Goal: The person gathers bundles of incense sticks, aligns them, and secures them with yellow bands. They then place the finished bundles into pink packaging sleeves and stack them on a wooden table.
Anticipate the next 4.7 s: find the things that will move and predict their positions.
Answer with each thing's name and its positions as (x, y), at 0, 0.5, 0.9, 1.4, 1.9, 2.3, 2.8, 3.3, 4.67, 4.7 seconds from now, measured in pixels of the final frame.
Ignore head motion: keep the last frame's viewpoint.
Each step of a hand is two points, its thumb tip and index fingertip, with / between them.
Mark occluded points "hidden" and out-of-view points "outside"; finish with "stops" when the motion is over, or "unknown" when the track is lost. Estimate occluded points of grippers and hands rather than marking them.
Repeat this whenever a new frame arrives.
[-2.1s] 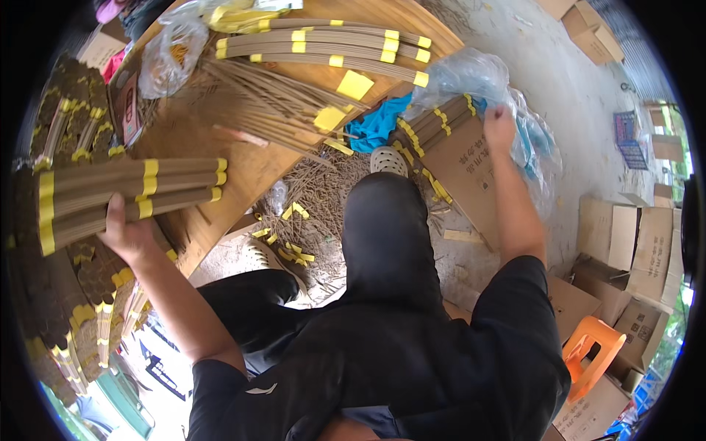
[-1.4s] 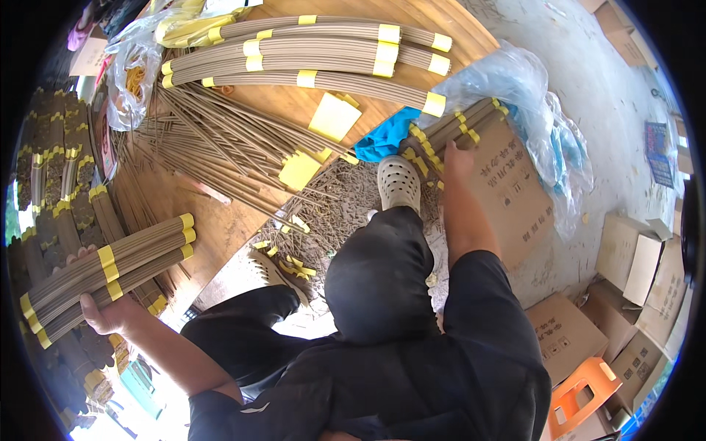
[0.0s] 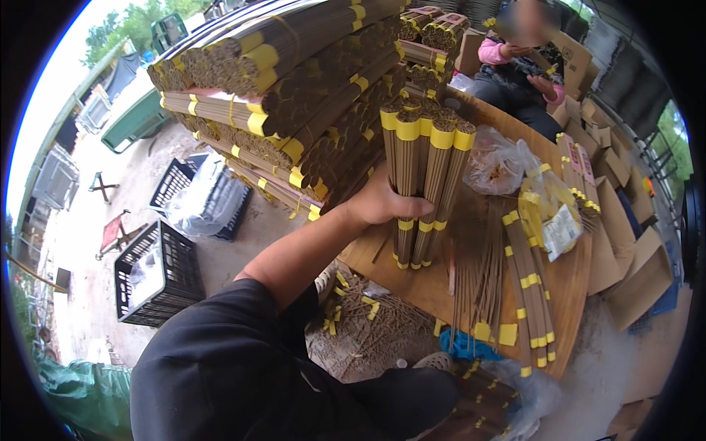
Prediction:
large bunch of yellow-banded incense bundles: (422, 182) (433, 189) (438, 192) (451, 204) (453, 214) (456, 207) (450, 202) (452, 209) (428, 186) (426, 185)
small bunch of yellow-banded incense bundles: hidden (596, 377) (501, 228) (466, 239) hidden hidden hidden hidden (437, 233) (435, 232)
left hand: (430, 209)/(440, 167) (441, 203)/(447, 172) (442, 212)/(449, 179) (450, 239)/(464, 183) (440, 248)/(456, 176) (445, 244)/(455, 182) (436, 253)/(456, 179) (436, 249)/(458, 183) (428, 224)/(442, 176) (427, 222)/(441, 176)
right hand: (495, 397)/(501, 401) (589, 355)/(617, 338) (457, 225)/(485, 220) (456, 235)/(514, 204) (437, 248)/(516, 200) (444, 234)/(518, 195) (463, 235)/(513, 180) (437, 247)/(516, 198) (449, 206)/(473, 194) (451, 201)/(473, 190)

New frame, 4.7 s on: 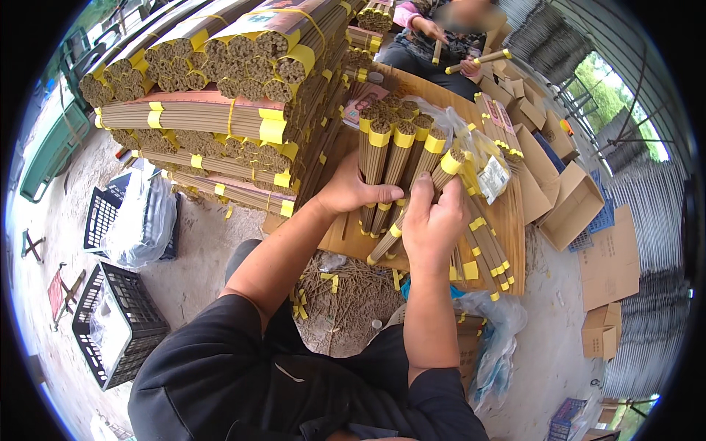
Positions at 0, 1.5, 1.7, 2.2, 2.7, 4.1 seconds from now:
large bunch of yellow-banded incense bundles: (392, 163) (371, 157) (371, 157) (383, 160) (427, 176) (427, 187)
small bunch of yellow-banded incense bundles: (419, 204) (417, 162) (428, 178) (474, 188) (493, 225) (493, 225)
left hand: (401, 196)/(401, 153) (386, 175)/(382, 142) (386, 175)/(382, 142) (397, 182)/(389, 142) (425, 214)/(424, 157) (400, 249)/(407, 190)
right hand: (424, 176)/(440, 165) (410, 136)/(430, 124) (411, 116)/(427, 101) (460, 171)/(477, 156) (426, 187)/(447, 142) (411, 198)/(427, 164)

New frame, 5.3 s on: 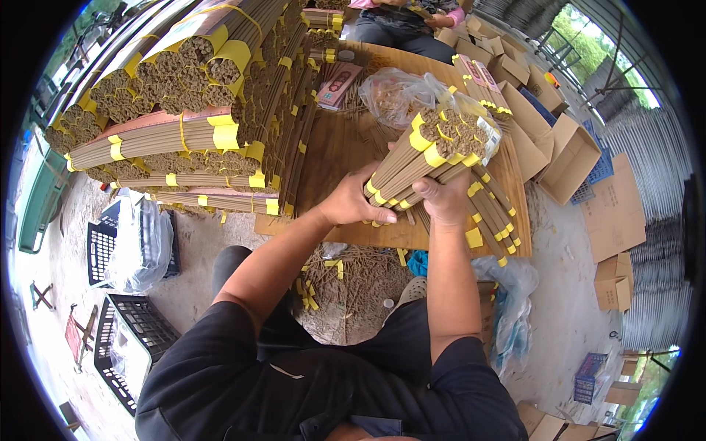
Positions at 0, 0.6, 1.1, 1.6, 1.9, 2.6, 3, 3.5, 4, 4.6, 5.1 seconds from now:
large bunch of yellow-banded incense bundles: (421, 161) (409, 164) (412, 160) (405, 156) (403, 159) (399, 166) (405, 163) (375, 145) (343, 144) (345, 147) (351, 149)
left hand: (396, 225)/(396, 168) (409, 217)/(398, 144) (420, 202)/(404, 130) (417, 199)/(403, 137) (413, 203)/(400, 143) (410, 212)/(407, 144) (415, 205)/(408, 141) (388, 188)/(386, 148) (374, 174)/(364, 132) (372, 179)/(366, 141) (372, 177)/(366, 138)
right hand: (418, 182)/(425, 132) (399, 185)/(425, 110) (405, 177)/(432, 91) (411, 156)/(418, 117) (402, 163)/(409, 130) (391, 182)/(426, 91) (393, 172)/(425, 93) (354, 160)/(398, 72) (407, 109)/(372, 60) (412, 104)/(414, 103) (427, 86)/(429, 83)

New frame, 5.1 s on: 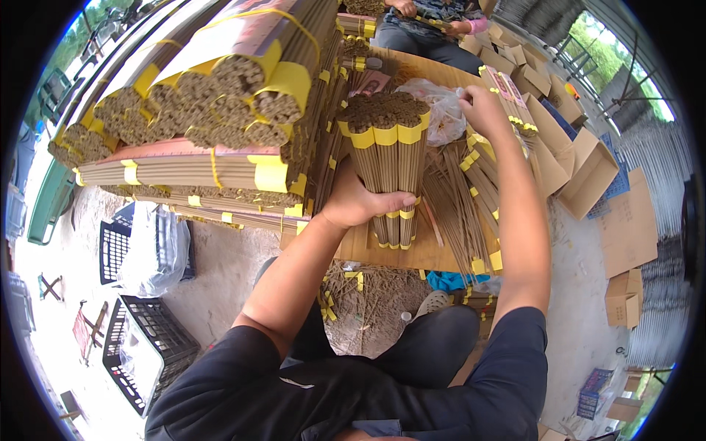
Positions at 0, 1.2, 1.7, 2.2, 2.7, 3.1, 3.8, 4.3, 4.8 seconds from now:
large bunch of yellow-banded incense bundles: (388, 171) (389, 169) (420, 177) (445, 195) (442, 189) (455, 197) (459, 204) stops
yellow rubber band: (461, 99) hidden (473, 139) (456, 205) (456, 184) (463, 201) (467, 207) (468, 207) (463, 204)
left hand: (410, 203)/(404, 160) (413, 200)/(405, 154) (432, 215)/(426, 158) (448, 232)/(448, 165) (453, 226)/(439, 148) (473, 234)/(436, 96) (460, 199)/(445, 128) (450, 201)/(446, 150) (447, 208)/(440, 140)
right hand: (462, 102)/(463, 99) (409, 103)/(396, 85) (503, 136)/(494, 119) (464, 227)/(449, 107) (540, 169)/(509, 155) (548, 209)/(507, 137) (535, 209)/(492, 145) (521, 212)/(480, 154) (530, 211)/(491, 147)

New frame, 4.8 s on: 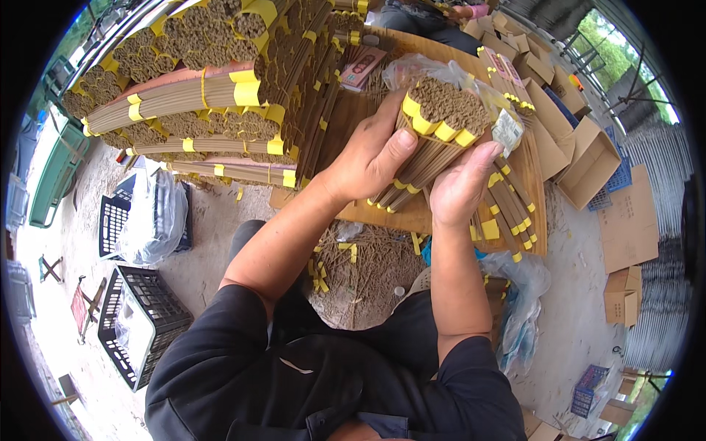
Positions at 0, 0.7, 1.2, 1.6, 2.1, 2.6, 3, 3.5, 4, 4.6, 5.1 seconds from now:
large bunch of yellow-banded incense bundles: (430, 146) (418, 146) (382, 170) (385, 170) (384, 171) (384, 170) (386, 172) (381, 168) (385, 197) (391, 207) (371, 199)
left hand: (419, 140)/(416, 87) (403, 215)/(389, 168) (383, 188)/(369, 184) (386, 188)/(372, 197) (386, 194)/(354, 172) (388, 194)/(355, 171) (391, 197)/(357, 170) (392, 182)/(361, 152) (390, 173)/(379, 141) (391, 176)/(384, 149) (367, 168)/(365, 141)
right hand: (508, 148)/(468, 93) (399, 186)/(407, 169) (393, 172)/(392, 181) (396, 171)/(398, 192) (393, 177)/(406, 196) (395, 176)/(411, 182) (395, 178)/(407, 194) (395, 110)/(403, 117) (377, 82)/(380, 83) (395, 79)/(397, 80) (365, 74)/(369, 75)

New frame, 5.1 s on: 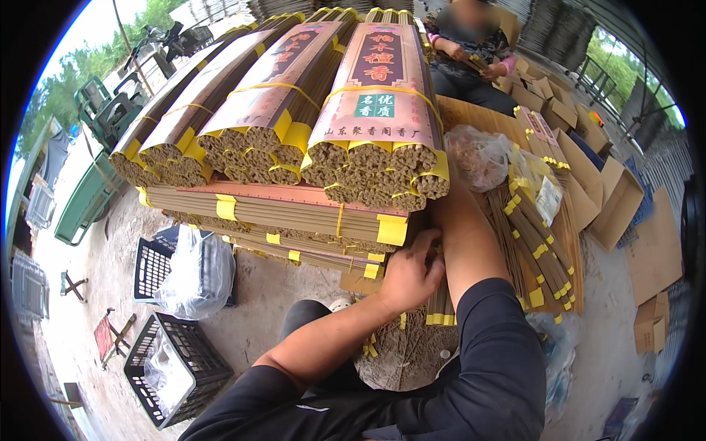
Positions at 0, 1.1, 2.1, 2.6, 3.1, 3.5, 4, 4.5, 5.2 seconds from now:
large bunch of yellow-banded incense bundles: (441, 287) (445, 289) (442, 258) (442, 267) (440, 267) (440, 268) (440, 263) (440, 260) (449, 255)
left hand: (438, 257)/(436, 232) (447, 257)/(446, 237) (442, 252)/(437, 239) (443, 269)/(432, 246) (441, 275)/(430, 248) (439, 274)/(431, 248) (440, 274)/(432, 250) (439, 279)/(429, 256) (442, 252)/(436, 241)
right hand: (415, 146)/(418, 146) (416, 140)/(420, 140) (467, 273)/(464, 278) (460, 279)/(465, 279) (458, 283)/(468, 261) (456, 284)/(466, 263) (458, 284)/(466, 264) (455, 286)/(464, 267) (486, 161)/(486, 164)

